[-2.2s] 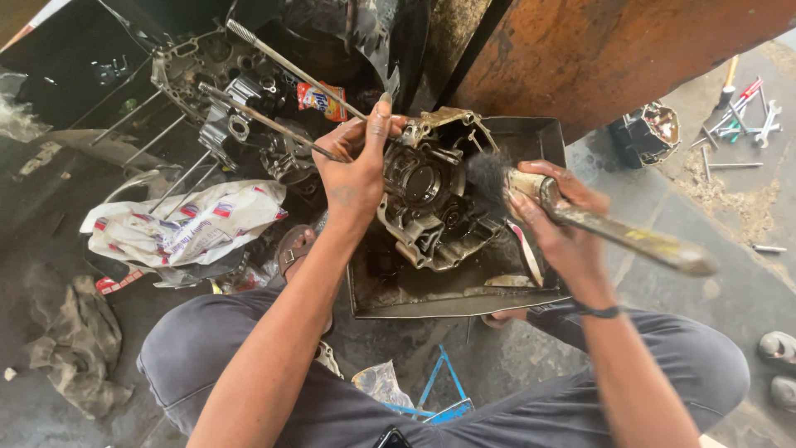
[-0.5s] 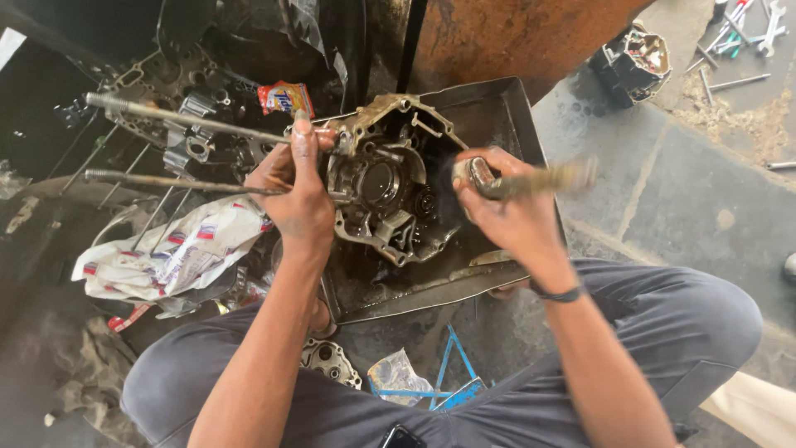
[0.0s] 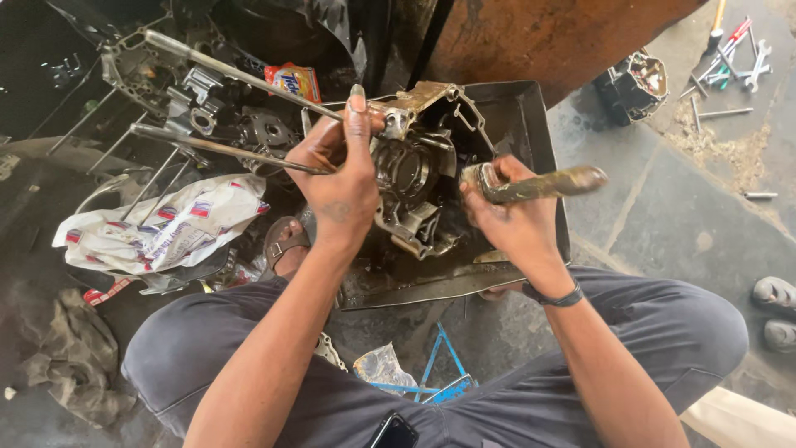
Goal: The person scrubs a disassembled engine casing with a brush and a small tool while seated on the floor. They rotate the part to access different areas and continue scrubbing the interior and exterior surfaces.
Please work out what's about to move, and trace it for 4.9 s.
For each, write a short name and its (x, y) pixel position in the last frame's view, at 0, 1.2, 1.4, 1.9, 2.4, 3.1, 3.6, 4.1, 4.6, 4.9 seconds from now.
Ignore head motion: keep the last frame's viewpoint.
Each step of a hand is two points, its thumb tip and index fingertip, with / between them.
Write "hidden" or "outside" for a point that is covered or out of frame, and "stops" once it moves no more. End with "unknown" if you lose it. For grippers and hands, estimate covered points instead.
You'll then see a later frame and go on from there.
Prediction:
metal engine casing with two long studs: (420, 171) (410, 152) (416, 146) (407, 139) (435, 132) (404, 136) (419, 141) (406, 146) stops
wide paintbrush with black bristles: (500, 187) (432, 247) stops
pink and white toothbrush: hidden (514, 211) (508, 211) (520, 210) (506, 142) (457, 144) (484, 88) (429, 130) (434, 130) (470, 80)
left hand: (359, 104)/(379, 119) (309, 77)/(338, 98) (317, 59)/(347, 87) (325, 46)/(350, 77) (414, 63)/(420, 72) (397, 68)/(398, 71) (405, 60)/(407, 68) (366, 63)/(381, 83) (360, 66)/(377, 84) (360, 58)/(378, 82)
right hand: (472, 177)/(484, 176) (498, 247)/(510, 210) (513, 239)/(514, 203) (520, 241)/(526, 208) (528, 195)/(504, 128) (491, 179)/(477, 147) (526, 98)/(500, 73) (455, 148)/(446, 130) (457, 162)/(444, 133) (521, 115)/(478, 68)

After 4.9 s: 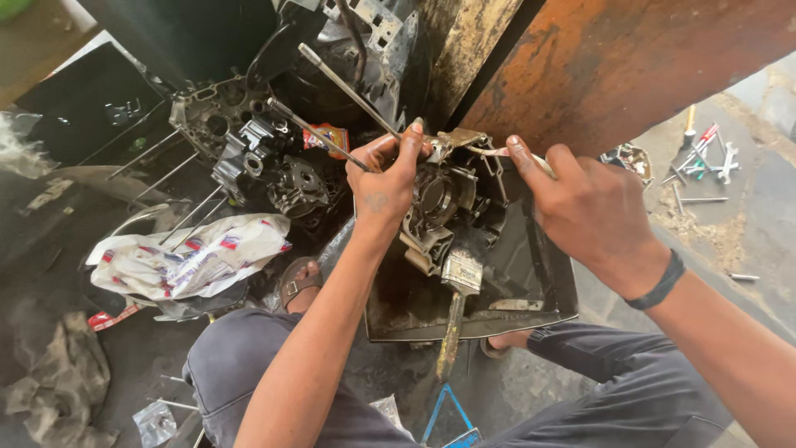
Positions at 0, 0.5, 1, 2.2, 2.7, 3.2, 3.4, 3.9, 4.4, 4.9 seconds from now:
metal engine casing with two long studs: (443, 195) (446, 197) (446, 199) (452, 203) stops
pink and white toothbrush: (512, 153) (496, 151) (552, 188) (526, 191) (531, 189) (532, 194) (545, 186) (533, 197) (512, 208) (518, 218)
left hand: (416, 129)/(425, 148) (424, 129)/(431, 149) (415, 133)/(426, 149) (414, 147)/(422, 159) (432, 147)/(438, 159) (431, 148)/(438, 160) (434, 143)/(439, 155) (414, 146)/(421, 158) stops
right hand: (545, 183)/(512, 145) (528, 164)/(502, 142) (568, 203)/(551, 181) (545, 210)/(534, 193) (557, 225)/(534, 183) (558, 218)/(534, 179) (578, 214)/(549, 178) (550, 218)/(543, 194) (525, 224)/(510, 227) (530, 236)/(523, 228)

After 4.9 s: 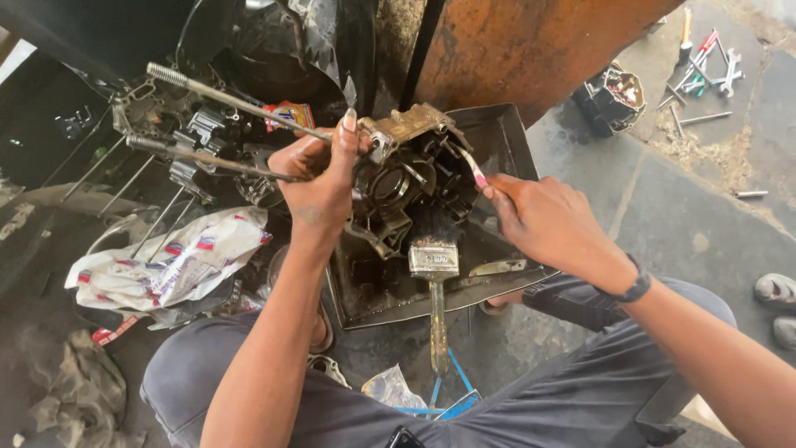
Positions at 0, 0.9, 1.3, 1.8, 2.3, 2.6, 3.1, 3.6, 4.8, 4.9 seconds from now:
metal engine casing with two long studs: (407, 178) (386, 148) (387, 145) (377, 160) (447, 166) (451, 157) (383, 134) (428, 155) (407, 153) (405, 152)
pink and white toothbrush: (480, 178) (462, 149) (469, 185) (467, 196) (463, 217) (431, 256) (478, 237) (425, 228) (464, 220) (461, 213)
left hand: (348, 123)/(360, 134) (337, 45)/(348, 75) (352, 39)/(347, 90) (332, 64)/(342, 99) (435, 155)/(432, 158) (432, 155)/(427, 164) (256, 78)/(279, 112) (390, 91)/(397, 112) (342, 79)/(349, 104) (335, 76)/(344, 102)
right hand: (494, 196)/(488, 188) (492, 182)/(458, 150) (505, 206)/(473, 171) (494, 232)/(470, 189) (477, 251)/(470, 214) (445, 278)/(437, 242) (486, 262)/(485, 228) (448, 254)/(440, 227) (470, 235)/(462, 205) (471, 228)/(464, 199)

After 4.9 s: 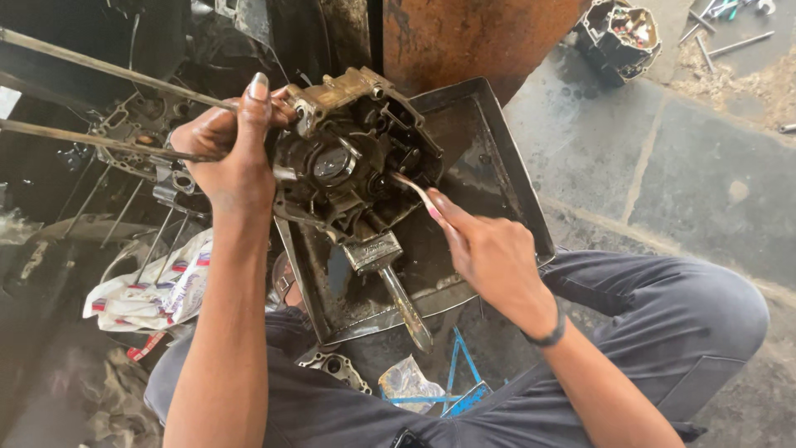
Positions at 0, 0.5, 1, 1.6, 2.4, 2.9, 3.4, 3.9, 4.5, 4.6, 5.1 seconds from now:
metal engine casing with two long studs: (354, 156) (363, 159) (354, 164) (358, 167) (358, 172) (365, 172) (353, 172) (340, 169) stops
pink and white toothbrush: (433, 209) (413, 174) (414, 167) (431, 171) (413, 200) (454, 172) (457, 179) (401, 172) (408, 219) (425, 210) (417, 202)
left hand: (257, 88)/(277, 113) (285, 105)/(302, 127) (280, 110)/(297, 125) (286, 115)/(303, 132) (274, 120)/(302, 136) (308, 121)/(325, 132) (271, 118)/(298, 132) (211, 110)/(236, 124) (218, 123)/(246, 138) (219, 123)/(248, 138) (221, 124)/(254, 138)
right hand: (446, 224)/(433, 194) (422, 198)/(415, 175) (436, 191)/(428, 179) (450, 202)/(440, 167) (438, 236)/(430, 185) (476, 202)/(450, 158) (474, 202)/(465, 177) (401, 184)/(389, 188) (408, 230)/(402, 210) (420, 231)/(417, 206) (417, 223)/(415, 190)

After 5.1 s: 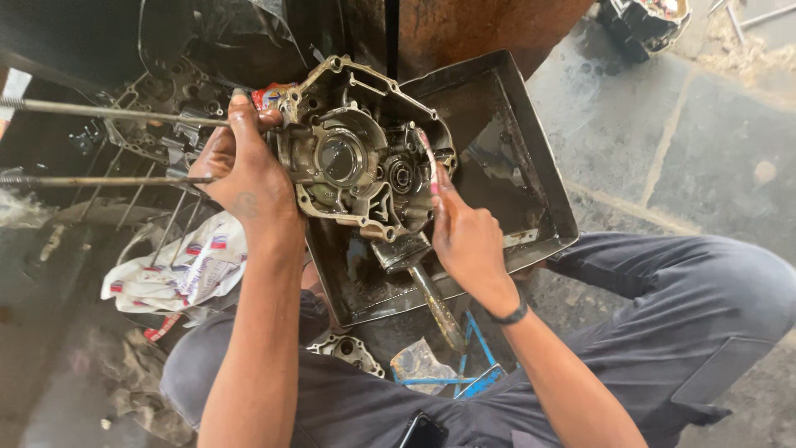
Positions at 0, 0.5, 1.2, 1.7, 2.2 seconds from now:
pink and white toothbrush: (434, 180) (428, 149) (406, 172) (407, 139) (399, 159)
left hand: (234, 96)/(268, 111) (234, 94)/(257, 110) (226, 112)/(247, 126) (216, 120)/(239, 135) (232, 127)/(252, 143)
right hand: (434, 202)/(432, 168) (450, 168)/(437, 135) (422, 185)/(415, 154) (411, 152)/(399, 156) (421, 182)/(408, 186)

